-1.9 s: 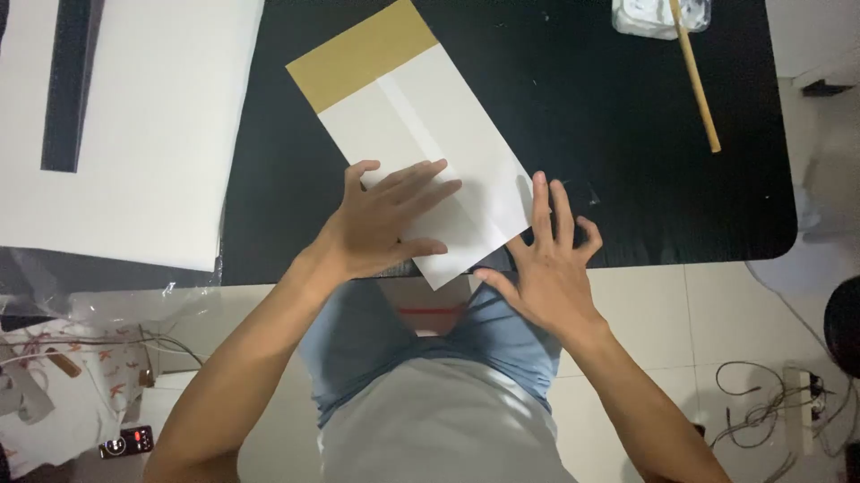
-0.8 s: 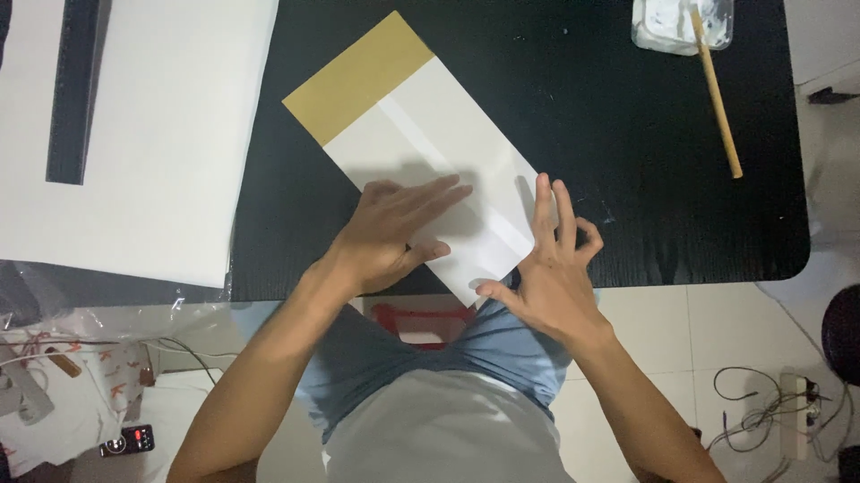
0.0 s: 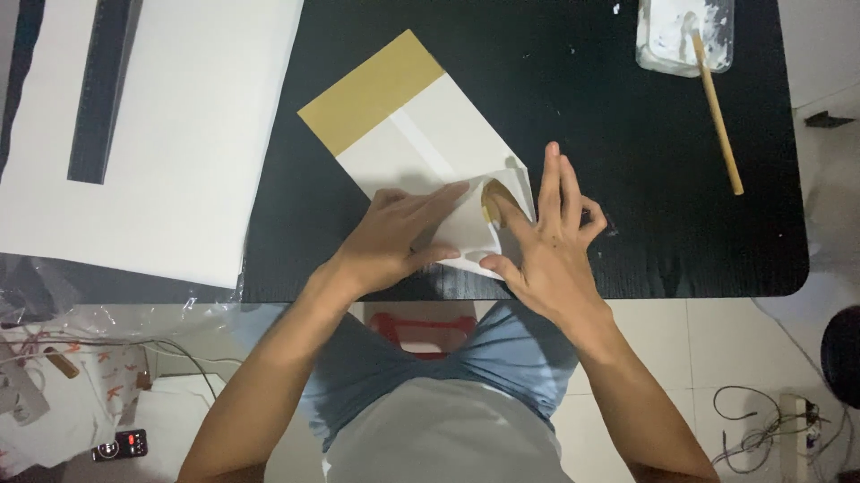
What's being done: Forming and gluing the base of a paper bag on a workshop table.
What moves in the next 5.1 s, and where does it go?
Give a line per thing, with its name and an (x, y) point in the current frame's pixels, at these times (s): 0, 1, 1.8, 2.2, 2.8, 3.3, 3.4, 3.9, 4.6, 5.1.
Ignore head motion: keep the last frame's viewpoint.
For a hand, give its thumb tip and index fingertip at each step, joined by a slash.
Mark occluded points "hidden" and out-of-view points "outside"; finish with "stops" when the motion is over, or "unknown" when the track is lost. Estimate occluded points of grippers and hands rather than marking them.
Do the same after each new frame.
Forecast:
white paper bag with ochre band: (419, 154) (416, 141) (420, 161) (425, 163) (432, 160) (425, 150) (427, 149) (420, 141) (423, 131) (422, 127)
left hand: (463, 251)/(468, 185) (417, 210)/(422, 188) (444, 192)/(455, 176) (444, 174)/(447, 168) (435, 146)/(445, 137) (389, 199)/(395, 177) (395, 197)/(398, 175) (386, 180)/(387, 170) (413, 123)/(417, 112) (481, 136)/(472, 140)
right hand: (474, 262)/(495, 204) (470, 196)/(464, 173) (477, 201)/(479, 178) (481, 199)/(482, 184) (491, 192)/(494, 185) (477, 189)/(477, 163) (477, 189)/(478, 165) (469, 177)/(470, 158) (470, 161)/(471, 146) (471, 167)/(474, 157)

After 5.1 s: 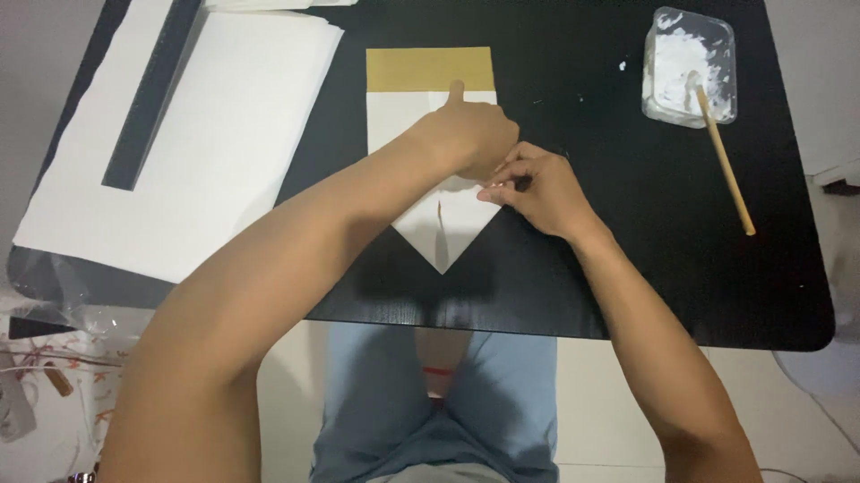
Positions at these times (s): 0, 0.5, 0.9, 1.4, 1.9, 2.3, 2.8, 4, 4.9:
left hand: (491, 167)/(483, 170) (445, 154)/(451, 113) (422, 130)/(416, 134) (386, 191)/(388, 183) (391, 184)/(391, 185) (390, 183)/(390, 185) (395, 194)/(398, 173) (453, 106)/(446, 100) (410, 156)/(408, 143)
right hand: (481, 196)/(484, 187) (483, 194)/(491, 198) (485, 194)/(492, 196) (495, 160)/(498, 134) (397, 171)/(400, 177) (417, 151)/(427, 155) (489, 182)/(471, 153) (470, 170)/(472, 167) (468, 169)/(477, 159)

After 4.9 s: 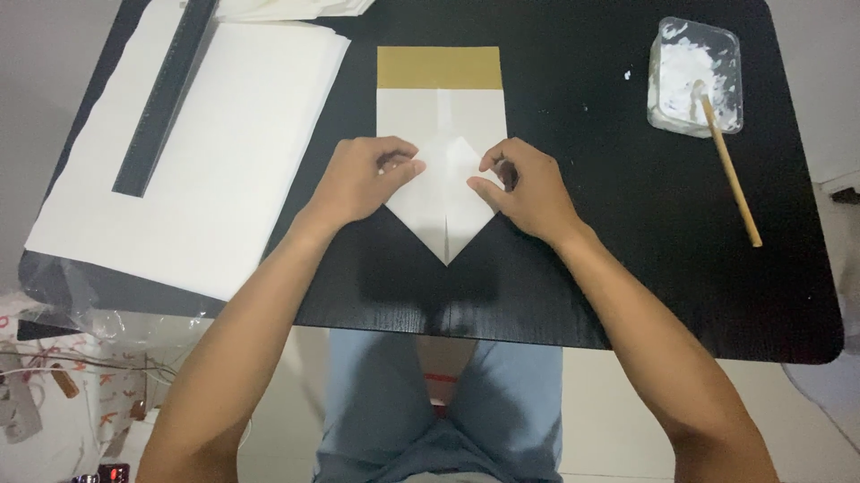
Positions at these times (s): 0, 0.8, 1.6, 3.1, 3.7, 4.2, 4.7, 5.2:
left hand: (418, 165)/(416, 152) (464, 150)/(460, 147) (483, 196)/(471, 215) (443, 266)/(442, 273) (381, 245)/(409, 232) (382, 258)/(417, 248) (386, 259)/(423, 253) (390, 263)/(426, 262)
right hand: (475, 178)/(483, 168) (478, 189)/(486, 164) (489, 182)/(491, 176) (493, 184)/(489, 180) (492, 185)/(488, 182) (467, 232)/(461, 231) (483, 266)/(457, 263) (488, 263)/(453, 259)

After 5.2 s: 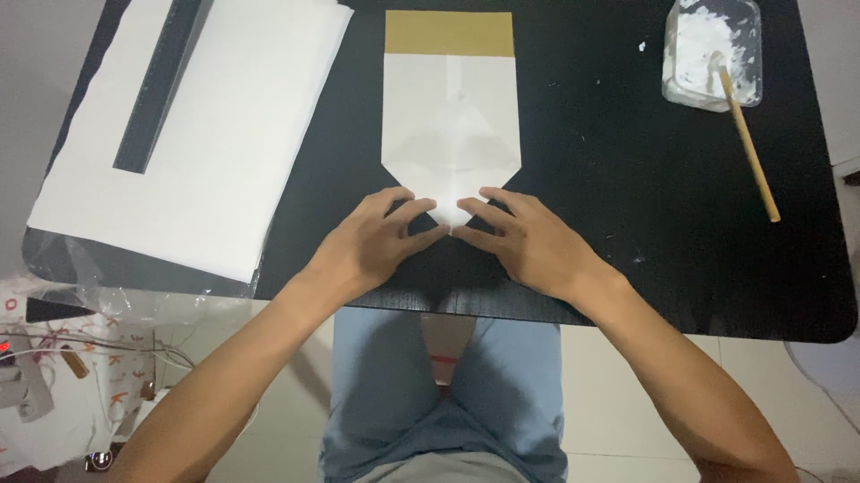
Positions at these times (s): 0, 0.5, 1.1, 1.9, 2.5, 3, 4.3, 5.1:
left hand: (396, 240)/(433, 239) (412, 145)/(404, 119) (442, 93)/(443, 91) (491, 105)/(480, 111) (444, 75)/(422, 86) (421, 129)/(422, 120) (414, 150)/(397, 132) (419, 145)/(387, 158)
right hand: (497, 240)/(461, 236) (507, 162)/(503, 136) (491, 134)/(482, 129) (486, 146)/(496, 141) (485, 154)/(497, 142) (488, 137)/(488, 125) (418, 139)/(418, 136) (434, 121)/(444, 113)

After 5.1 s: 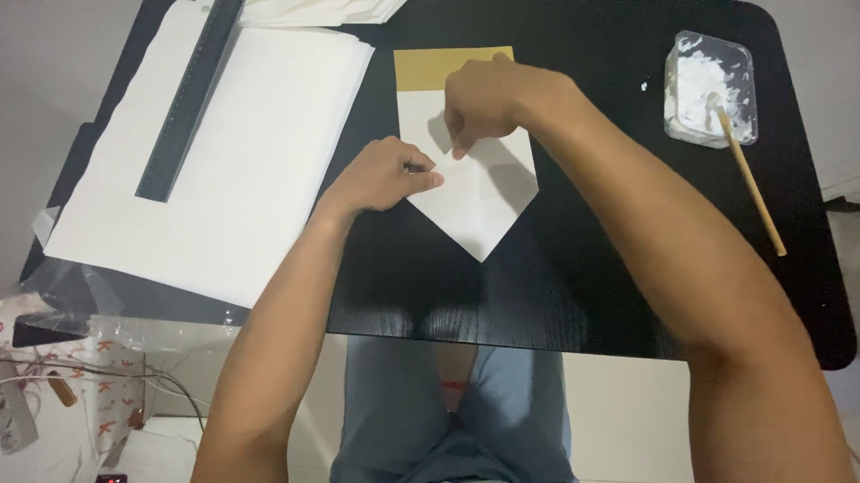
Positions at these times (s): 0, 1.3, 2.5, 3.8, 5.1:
left hand: (440, 177)/(409, 189) (445, 160)/(455, 154) (452, 184)/(457, 180) (458, 188)/(458, 163) (452, 185)/(461, 181)
right hand: (456, 155)/(464, 147) (503, 161)/(498, 153) (488, 203)/(478, 206) (473, 202)/(489, 169) (786, 204)/(818, 149)

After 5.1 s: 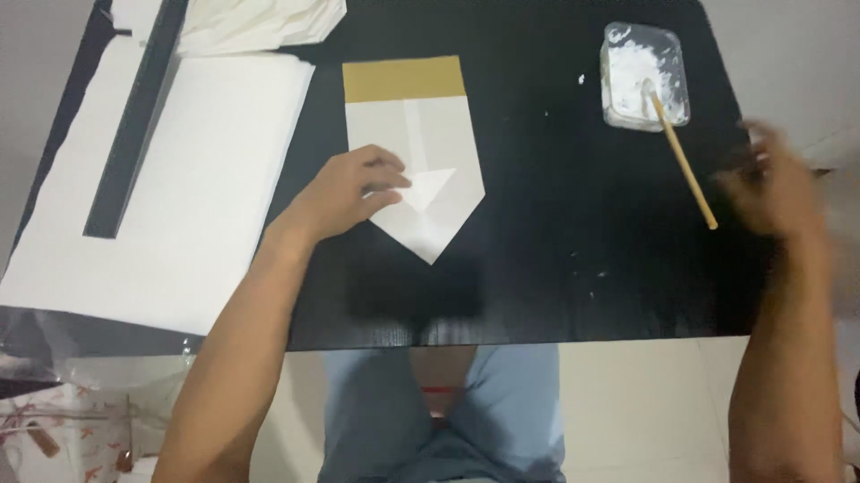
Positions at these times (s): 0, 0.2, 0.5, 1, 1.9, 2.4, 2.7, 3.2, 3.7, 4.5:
wooden-handled glue brush: (680, 154) (680, 154) (755, 98) (757, 98) (714, 118) (571, 252) (534, 255) (533, 246) (523, 253) (529, 241)
left hand: (398, 194)/(407, 189) (389, 191)/(398, 180) (388, 181)/(391, 181) (396, 179)/(405, 178) (403, 180)/(411, 167) (400, 178)/(411, 166) stops
right hand: (721, 181)/(742, 125) (661, 177)/(692, 116) (723, 98)/(728, 93) (751, 88)/(745, 94) (777, 127)/(760, 134) (565, 245)/(567, 241) (527, 246)/(520, 232) (528, 236)/(520, 219) (516, 244)/(507, 231) (519, 227)/(508, 216)

